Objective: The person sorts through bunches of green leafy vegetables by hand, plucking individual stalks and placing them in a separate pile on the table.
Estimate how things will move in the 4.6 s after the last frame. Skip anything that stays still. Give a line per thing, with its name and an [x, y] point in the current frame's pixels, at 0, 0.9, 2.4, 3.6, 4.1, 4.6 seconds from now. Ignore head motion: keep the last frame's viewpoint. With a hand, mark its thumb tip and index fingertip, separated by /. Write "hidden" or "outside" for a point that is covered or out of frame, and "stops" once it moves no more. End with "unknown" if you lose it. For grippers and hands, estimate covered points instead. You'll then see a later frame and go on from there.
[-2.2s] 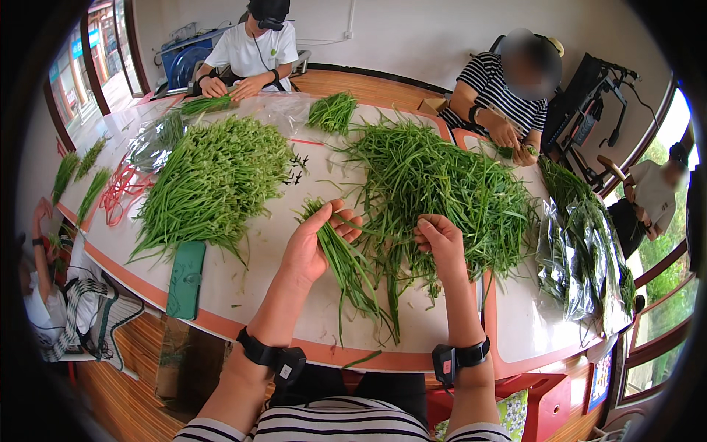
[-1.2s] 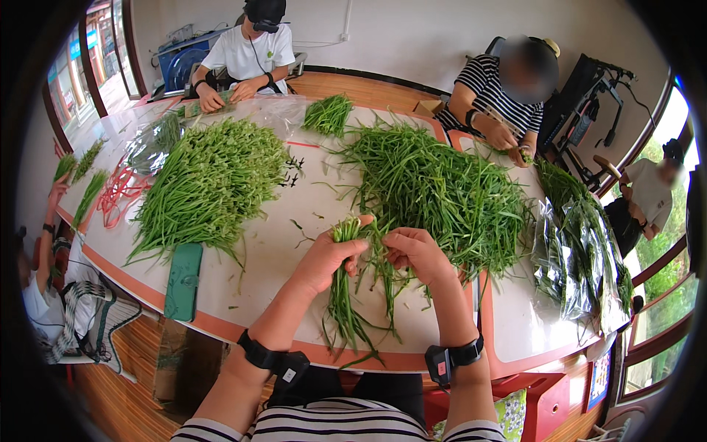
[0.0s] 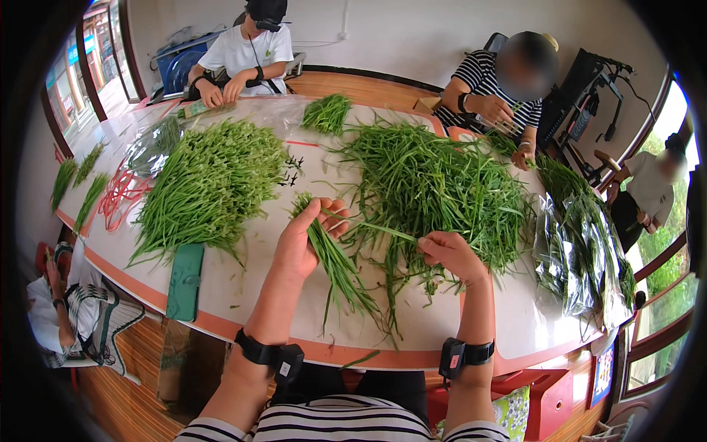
bunch of green stalks: [334, 256] [345, 291] [324, 268] [330, 272] [330, 277] [338, 282]
left hand: [317, 200]/[326, 204] [372, 238]/[376, 239] [327, 210]/[335, 212] [334, 210]/[341, 212] [337, 213]/[344, 215] [353, 223]/[356, 227]
right hand: [421, 244]/[418, 251] [378, 247]/[374, 246] [399, 254]/[401, 252] [406, 274]/[395, 269] [344, 373]/[338, 373] [338, 386]/[331, 373]

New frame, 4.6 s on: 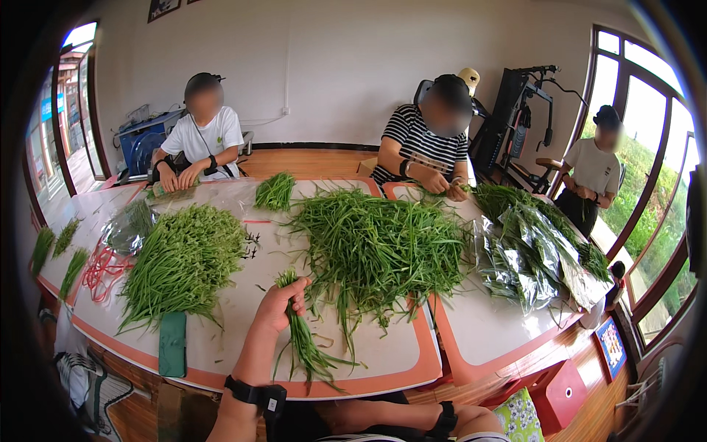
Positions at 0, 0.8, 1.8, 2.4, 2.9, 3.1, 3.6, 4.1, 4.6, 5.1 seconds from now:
bunch of green stalks: [300, 329] [300, 329] [259, 326] [119, 239] [142, 237] [143, 262] hidden hidden hidden hidden
left hand: [303, 279]/[307, 282] [301, 281]/[305, 278] [240, 274]/[248, 273] [138, 205]/[126, 208] [163, 197]/[160, 207] [190, 215]/[186, 226] [178, 209]/[174, 215] [182, 215]/[183, 225] [224, 265]/[230, 265] [286, 270]/[300, 275]
right hand: [324, 424]/[316, 414] [333, 278]/[328, 278] [316, 298]/[314, 301] [315, 304]/[315, 312] [316, 314]/[317, 321] [316, 318]/[316, 321] [316, 320]/[316, 323] [316, 324]/[315, 325] [348, 274]/[345, 279] [360, 268]/[360, 269]

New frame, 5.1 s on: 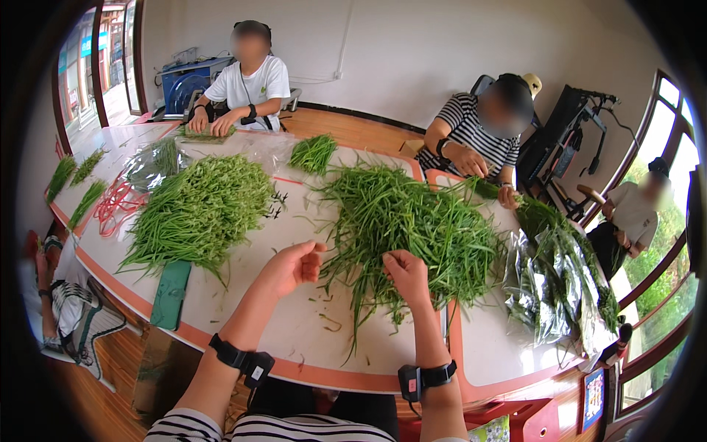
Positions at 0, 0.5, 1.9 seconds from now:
left hand: [309, 241]/[323, 249] [324, 256]/[334, 264] [343, 296]/[349, 304]
right hand: [387, 256]/[387, 256] [366, 200]/[395, 177] [342, 264]/[335, 235]

